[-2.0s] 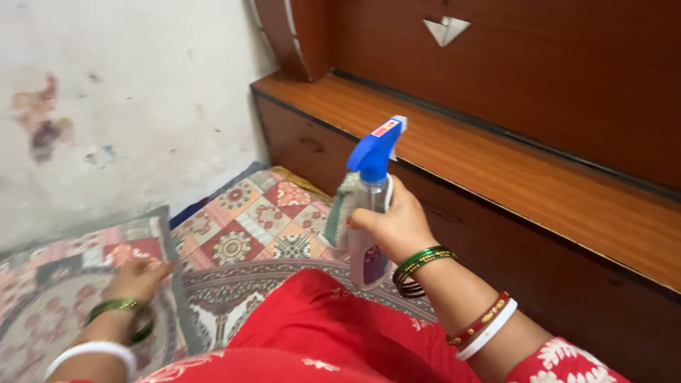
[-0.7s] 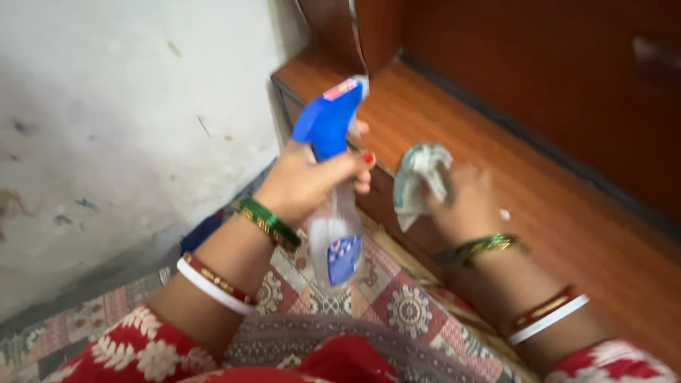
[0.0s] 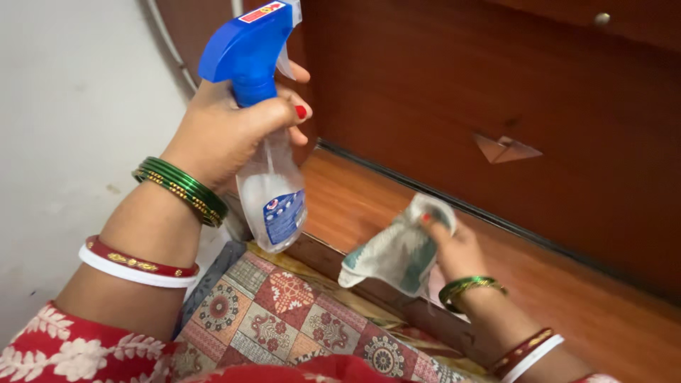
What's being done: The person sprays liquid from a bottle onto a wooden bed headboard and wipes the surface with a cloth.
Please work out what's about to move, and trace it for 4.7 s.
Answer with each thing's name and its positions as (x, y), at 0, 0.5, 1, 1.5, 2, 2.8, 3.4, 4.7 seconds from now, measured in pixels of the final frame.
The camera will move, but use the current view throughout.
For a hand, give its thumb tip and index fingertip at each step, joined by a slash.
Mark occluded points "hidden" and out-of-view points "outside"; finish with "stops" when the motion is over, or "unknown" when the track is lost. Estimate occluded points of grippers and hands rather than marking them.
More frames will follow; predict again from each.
clear spray bottle with blue trigger head: (264, 133) (360, 197) (453, 189) (480, 172) (397, 131) (395, 52) (461, 59) (311, 150)
grey and teal cleaning cloth: (402, 250) (444, 140) (480, 187) (572, 148) (584, 92) outside outside outside
left hand: (292, 112)/(296, 77) (386, 167)/(396, 145) (483, 164)/(480, 118) (519, 118)/(498, 59) (435, 70)/(429, 30) outside outside (335, 110)/(328, 91)
right hand: (428, 220)/(422, 217) (487, 100)/(445, 96) (483, 160)/(450, 120) (613, 75)/(511, 68) (607, 53)/outside outside outside (439, 26)/(417, 2)

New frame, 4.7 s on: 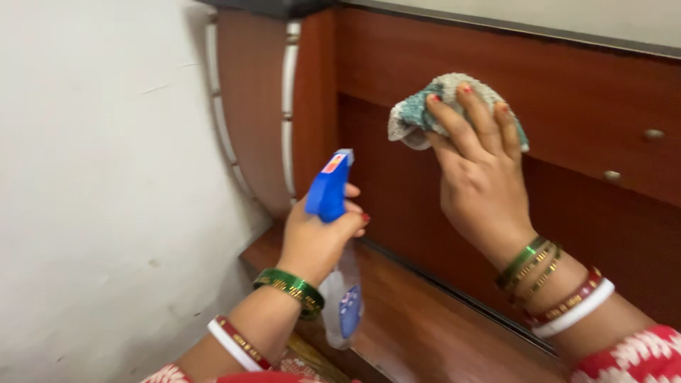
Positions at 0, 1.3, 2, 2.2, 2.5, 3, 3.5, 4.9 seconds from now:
clear spray bottle with blue trigger head: (336, 247) (327, 258) (340, 265) (333, 264) (335, 269) (337, 269) (336, 271) (293, 251)
grey and teal cleaning cloth: (452, 110) (358, 30) outside outside (543, 82) outside (486, 93) (338, 89)
left hand: (360, 214)/(354, 195) (349, 252)/(341, 237) (365, 244)/(354, 227) (359, 243)/(347, 225) (361, 250)/(352, 232) (364, 251)/(357, 230) (362, 257)/(356, 233) (316, 233)/(306, 220)
right hand: (451, 156)/(433, 135) (421, 23)/(410, 26) outside outside (520, 153)/(507, 135) (638, 233)/outside (447, 158)/(463, 125) (320, 145)/(329, 104)

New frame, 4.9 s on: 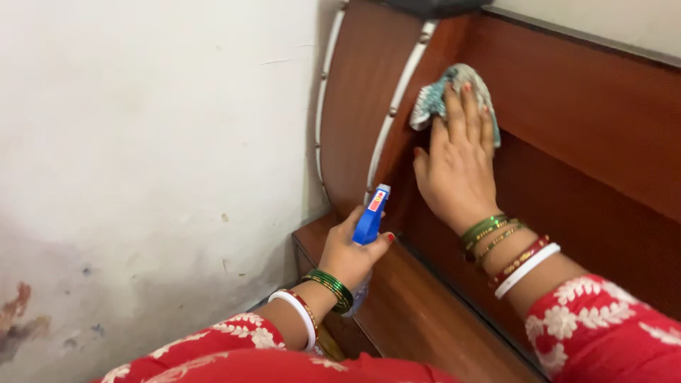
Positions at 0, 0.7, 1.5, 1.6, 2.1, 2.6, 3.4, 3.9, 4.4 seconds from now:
clear spray bottle with blue trigger head: (362, 248) (360, 253) (382, 196) (380, 187) (346, 259) (330, 247) stops
grey and teal cleaning cloth: (454, 101) (453, 115) (505, 217) (503, 217) (458, 201) (412, 68) (405, 98) (409, 153) (393, 220)
left hand: (390, 237)/(380, 221) (388, 238)/(380, 221) (425, 165)/(399, 148) (425, 152)/(400, 139) (378, 229)/(363, 218) (358, 225)/(343, 215) (355, 228)/(344, 214) (357, 228)/(346, 215) (356, 232)/(347, 219)
right hand: (418, 152)/(439, 114) (438, 162)/(441, 133) (491, 263)/(496, 234) (489, 264)/(494, 234) (446, 233)/(455, 206) (437, 7)/(434, 4) (429, 58)/(431, 53) (416, 132)/(425, 111) (397, 201)/(401, 194)

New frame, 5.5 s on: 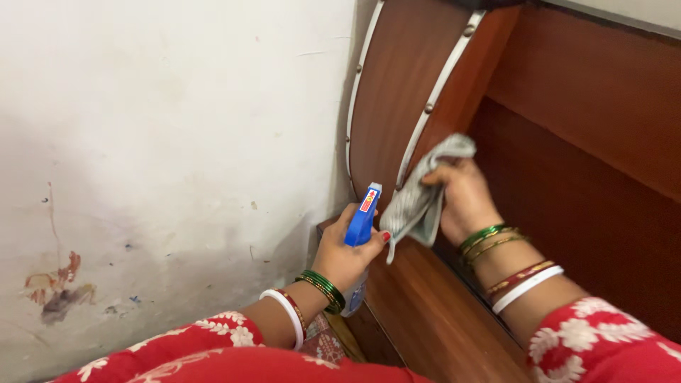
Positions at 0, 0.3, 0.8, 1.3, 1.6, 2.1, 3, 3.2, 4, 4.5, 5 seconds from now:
clear spray bottle with blue trigger head: (356, 252) (356, 254) (394, 277) (429, 276) (431, 284) (360, 257) (361, 248) (360, 249) (358, 241) stops
grey and teal cleaning cloth: (422, 195) (427, 229) (449, 237) (477, 272) (488, 282) (479, 213) (472, 61) (477, 96) (434, 197) (413, 236) (409, 205)
left hand: (385, 237)/(375, 219) (384, 237)/(374, 220) (427, 270)/(422, 221) (465, 271)/(471, 241) (455, 266)/(462, 235) (385, 239)/(380, 213) (385, 236)/(376, 216) (384, 237)/(378, 215) stops
right hand: (430, 174)/(435, 156) (446, 190)/(437, 192) (476, 204)/(452, 199) (481, 252)/(473, 231) (496, 269)/(461, 250) (492, 205)/(491, 199) (477, 54)/(498, 36) (468, 99)/(496, 73) (438, 189)/(458, 179) (423, 226)/(425, 225) (421, 196)/(424, 192)

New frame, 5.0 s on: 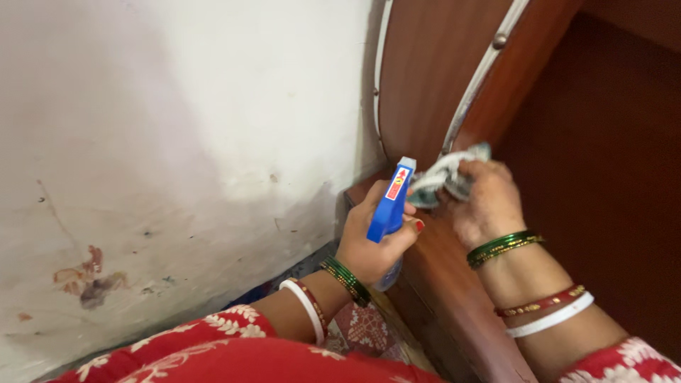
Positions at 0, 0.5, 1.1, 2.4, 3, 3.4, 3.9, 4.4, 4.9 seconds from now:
clear spray bottle with blue trigger head: (387, 229) (388, 229) (393, 223) (389, 234) (419, 250) (593, 336) (571, 318) (508, 297) (492, 306)
grey and teal cleaning cloth: (449, 176) (532, 22) (490, 152) (440, 190) (634, 254) outside outside outside outside
left hand: (415, 225)/(409, 197) (417, 225)/(411, 197) (421, 224)/(417, 193) (417, 228)/(409, 205) (454, 245)/(450, 215) (652, 348)/(657, 320) (632, 317)/(631, 285) (564, 299)/(560, 255) (541, 301)/(543, 266)
right hand: (465, 164)/(469, 158) outside (496, 149)/(514, 131) (439, 176)/(453, 169) outside outside outside (664, 230)/outside (668, 348)/outside

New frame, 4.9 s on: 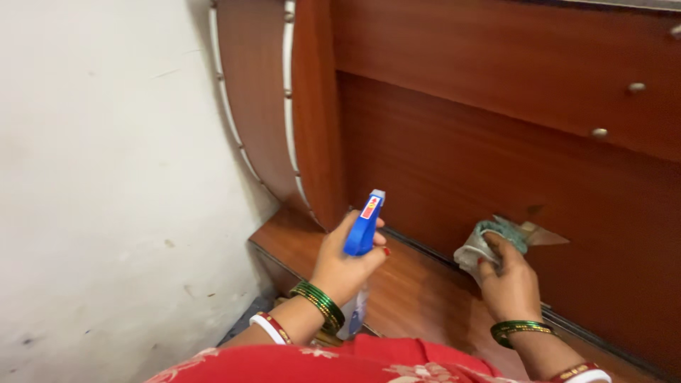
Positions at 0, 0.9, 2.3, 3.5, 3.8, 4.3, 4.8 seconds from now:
clear spray bottle with blue trigger head: (356, 266) (350, 265) (367, 266) (386, 259) (374, 259) (372, 263) (318, 247)
grey and teal cleaning cloth: (487, 245) (387, 183) (478, 268) (477, 203) (534, 228) (595, 266) (470, 160)
left hand: (383, 250)/(379, 227) (378, 255)/(371, 231) (393, 259)/(390, 234) (417, 255)/(415, 228) (404, 248)/(401, 225) (398, 255)/(399, 230) (338, 231)/(331, 210)
right hand: (483, 260)/(489, 233) (388, 194)/(390, 169) (484, 267)/(488, 250) (480, 212)/(487, 186) (547, 230)/(553, 208) (612, 267)/(632, 253) (462, 172)/(488, 132)

